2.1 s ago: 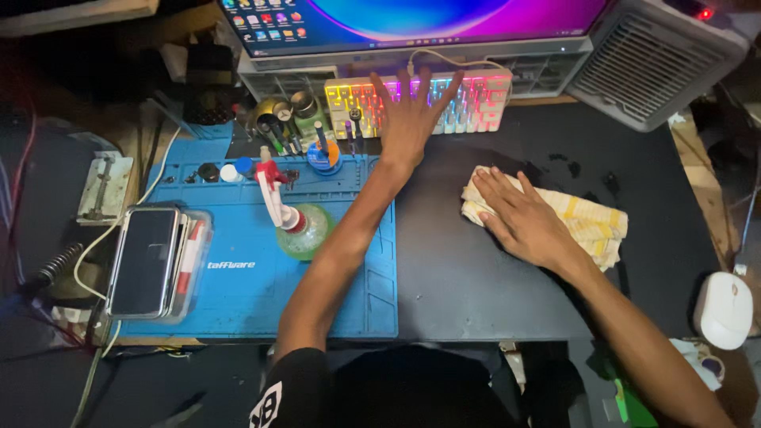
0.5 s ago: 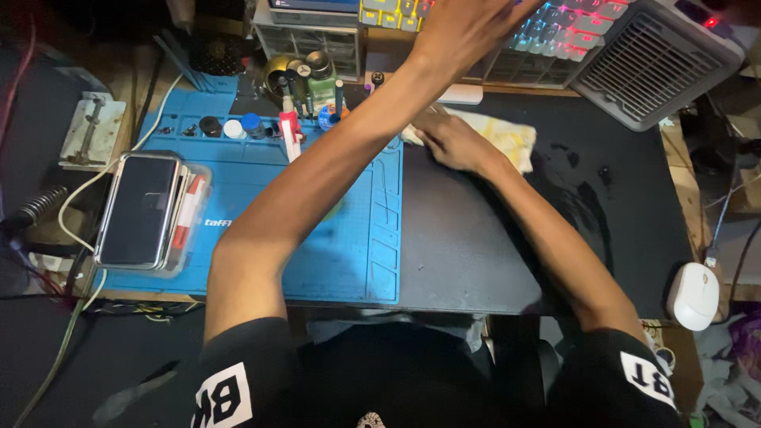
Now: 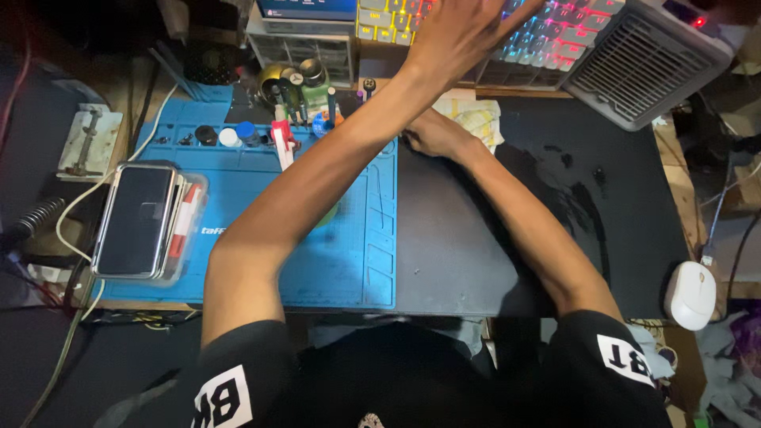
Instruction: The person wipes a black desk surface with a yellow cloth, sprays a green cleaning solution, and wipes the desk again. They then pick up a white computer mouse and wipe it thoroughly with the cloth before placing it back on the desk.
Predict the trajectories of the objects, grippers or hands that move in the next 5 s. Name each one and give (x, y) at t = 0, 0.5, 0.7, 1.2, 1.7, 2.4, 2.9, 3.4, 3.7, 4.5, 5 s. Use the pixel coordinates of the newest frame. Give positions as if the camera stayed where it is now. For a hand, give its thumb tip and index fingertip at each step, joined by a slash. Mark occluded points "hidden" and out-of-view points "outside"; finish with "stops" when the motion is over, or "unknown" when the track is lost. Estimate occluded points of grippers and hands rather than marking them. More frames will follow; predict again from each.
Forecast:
yellow checked cloth: (461, 122) (542, 137) (555, 146) (543, 197) (551, 175) (557, 157) (527, 139) (497, 110) (483, 99) (470, 94) (501, 110)
white RGB backlit keyboard: (487, 24) (463, 32) (461, 41) (449, 61) (440, 64) (439, 63) (454, 50) (472, 33) (485, 21) (488, 20) (473, 16)
left hand: (486, 18)/outside (461, 33)/outside (468, 32)/(512, 3) (459, 60)/(504, 29) (450, 64)/(485, 29) (445, 63)/(485, 21) unknown
right hand: (408, 136)/(389, 123) (500, 140)/(459, 115) (506, 132)/(478, 111) (496, 206)/(456, 181) (501, 168)/(471, 140) (504, 144)/(487, 122) (460, 139)/(450, 111) (425, 86)/(431, 89) (388, 68)/(394, 38) (390, 66)/(388, 33) (431, 100)/(423, 83)

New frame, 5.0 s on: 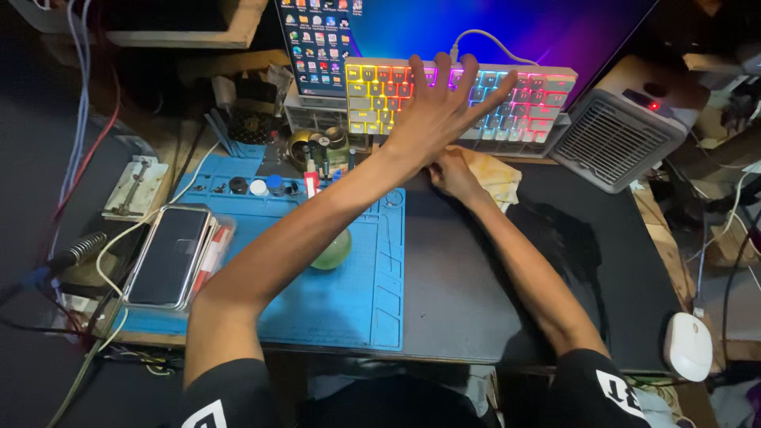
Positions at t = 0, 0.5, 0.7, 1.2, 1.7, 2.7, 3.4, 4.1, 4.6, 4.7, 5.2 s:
yellow checked cloth: (487, 175) (489, 171) (496, 181) (533, 198) (556, 222) (561, 202) (527, 294) (524, 279) (529, 350) (530, 358) (616, 393)
white RGB backlit keyboard: (457, 101) (454, 107) (455, 110) (472, 121) (479, 132) (440, 142) (437, 151) stops
green spray bottle with red and white trigger: (327, 244) (327, 244) (327, 244) (327, 244) (327, 244) (327, 244) (327, 244) (327, 244) (330, 231) (328, 233) (414, 289)
left hand: (458, 105)/(514, 71) (456, 107)/(516, 76) (456, 110)/(516, 79) (492, 162)/(533, 102) (487, 129)/(534, 116) (433, 155)/(486, 125) (430, 167)/(484, 134) (453, 284)/(471, 250) (347, 228)/(301, 166) (340, 213)/(314, 171) (447, 289)/(461, 267)
right hand: (427, 165)/(420, 151) (420, 136)/(434, 103) (436, 152)/(437, 132) (491, 191)/(472, 168) (513, 214)/(495, 190) (506, 191)/(494, 177) (492, 325)/(455, 294) (478, 297)/(461, 282) (492, 386)/(455, 358) (495, 393)/(466, 370) (646, 399)/(648, 377)

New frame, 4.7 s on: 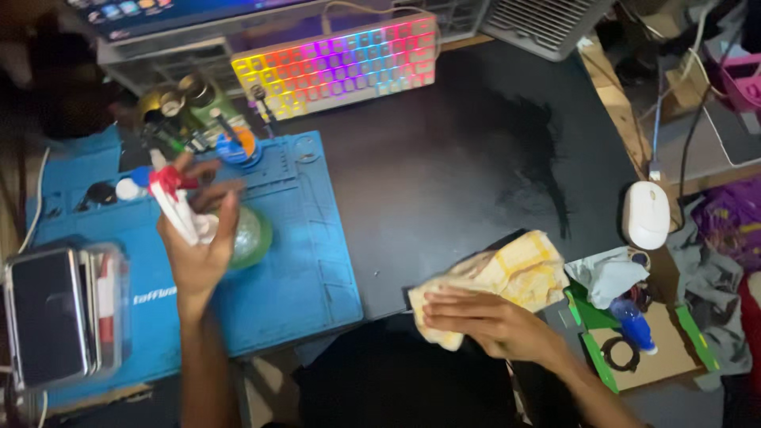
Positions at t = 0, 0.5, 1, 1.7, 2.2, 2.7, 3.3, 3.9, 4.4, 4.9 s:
yellow checked cloth: (493, 283) (579, 286) (600, 281) (655, 292) (639, 252) (520, 239) (523, 152) (568, 211) (510, 168) (543, 216)
green spray bottle with red and white trigger: (228, 231) (346, 270) (402, 229) (487, 215) (439, 193) (238, 258) (240, 276) (240, 284) (243, 280) (241, 278)
left hand: (238, 199)/(180, 156) (387, 254)/(398, 221) (450, 212)/(441, 209) (544, 205)/(530, 207) (471, 193)/(501, 139) (253, 244)/(242, 178) (250, 270)/(240, 237) (247, 274)/(226, 245) (251, 265)/(235, 231) (249, 265)/(232, 235)
right hand: (466, 325)/(432, 315) (606, 285)/(607, 263) (637, 274)/(634, 256) (713, 299)/(712, 274) (679, 244)/(678, 232) (465, 251)/(446, 218) (457, 154)/(445, 124) (497, 205)/(487, 168) (449, 183)/(427, 150) (479, 216)/(464, 180)

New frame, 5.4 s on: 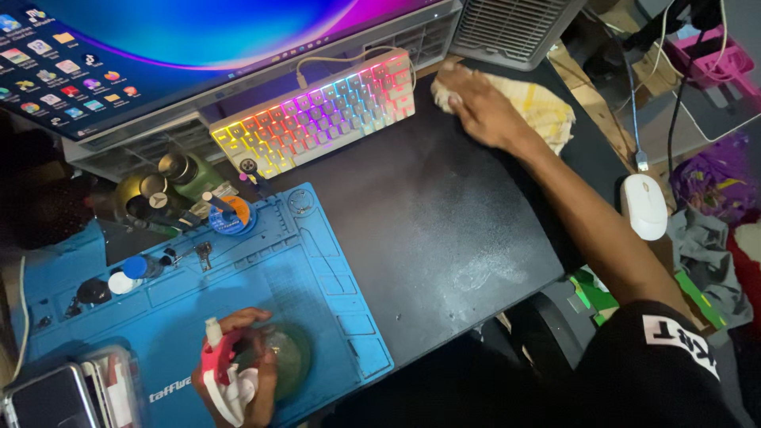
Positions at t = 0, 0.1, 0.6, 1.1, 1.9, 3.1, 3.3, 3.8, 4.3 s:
yellow checked cloth: (517, 107) (520, 101) (575, 160) (572, 136) (601, 176) (632, 92) (632, 94) (581, 120) (574, 92)
green spray bottle with red and white trigger: (264, 365) (258, 367) (266, 358) (263, 362) (262, 352) (253, 345) (252, 342) (257, 347) (247, 336)
left hand: (269, 354)/(249, 322) (265, 353)/(240, 323) (270, 345)/(251, 314) (269, 348)/(217, 318) (266, 343)/(247, 303) (257, 332)/(228, 301) (252, 328)/(225, 299) (261, 331)/(233, 307) (242, 329)/(220, 299)
right hand: (453, 101)/(441, 74) (457, 93)/(449, 66) (512, 150)/(507, 121) (508, 124)/(501, 97) (535, 163)/(528, 130) (585, 67)/(565, 46) (586, 64)/(571, 42) (526, 97)/(508, 73) (518, 96)/(489, 72)

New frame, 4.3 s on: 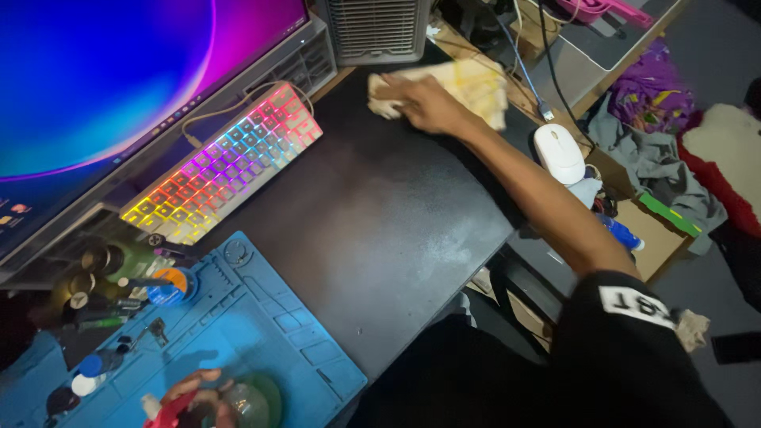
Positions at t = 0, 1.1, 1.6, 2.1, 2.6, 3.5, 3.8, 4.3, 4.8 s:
yellow checked cloth: (449, 92) (505, 191) (513, 213) (516, 184) (525, 227) (523, 237) (501, 221) (490, 218) (492, 266)
green spray bottle with red and white trigger: (232, 407) (254, 403) stops
white computer mouse: (559, 153) (559, 153) (559, 153) (559, 153) (559, 153) (506, 169) (381, 276) (339, 296) (371, 279)
left hand: (222, 401)/(192, 378) (414, 305)/(385, 262) (424, 238)/(410, 205) (423, 242)/(413, 209) (500, 217)/(491, 181) (494, 172)/(512, 153) (377, 275)/(390, 250) (350, 307)/(364, 278) (432, 354)/(425, 326)
right hand: (406, 108)/(371, 96) (462, 243)/(432, 219) (466, 258)/(438, 231) (452, 209)/(429, 180) (476, 279)/(456, 256) (473, 280)/(442, 253) (451, 257)/(420, 234) (443, 256)/(409, 238) (476, 330)/(437, 320)

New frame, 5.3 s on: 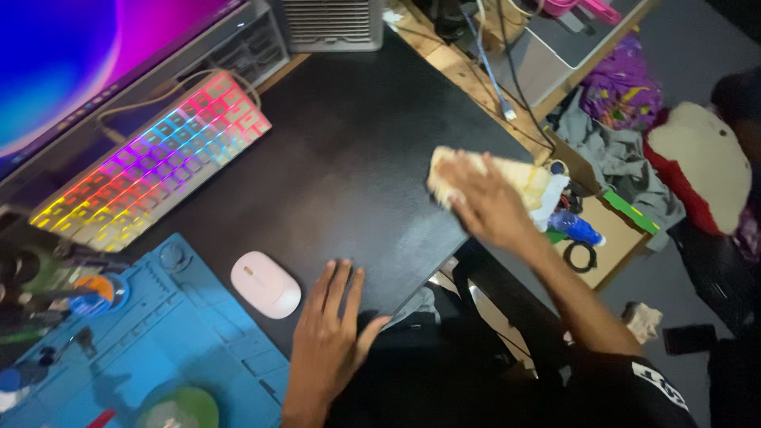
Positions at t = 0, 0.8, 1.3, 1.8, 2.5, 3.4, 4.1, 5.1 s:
yellow checked cloth: (497, 184) (470, 198) (481, 121) (513, 142) (452, 212) (486, 126) (490, 149) (422, 220)
left hand: (386, 321)/(358, 276) (354, 259)/(348, 228) (354, 263)/(347, 231) (346, 268)/(339, 233) (341, 271)/(337, 233) (332, 279)/(330, 238) (331, 271)/(329, 232) (309, 294)/(300, 249)
right hand: (451, 200)/(437, 169) (445, 220)/(426, 185) (416, 121)/(405, 87) (463, 139)/(456, 109) (432, 229)/(399, 201) (428, 130)/(415, 98) (480, 160)/(470, 123) (382, 247)/(332, 226)

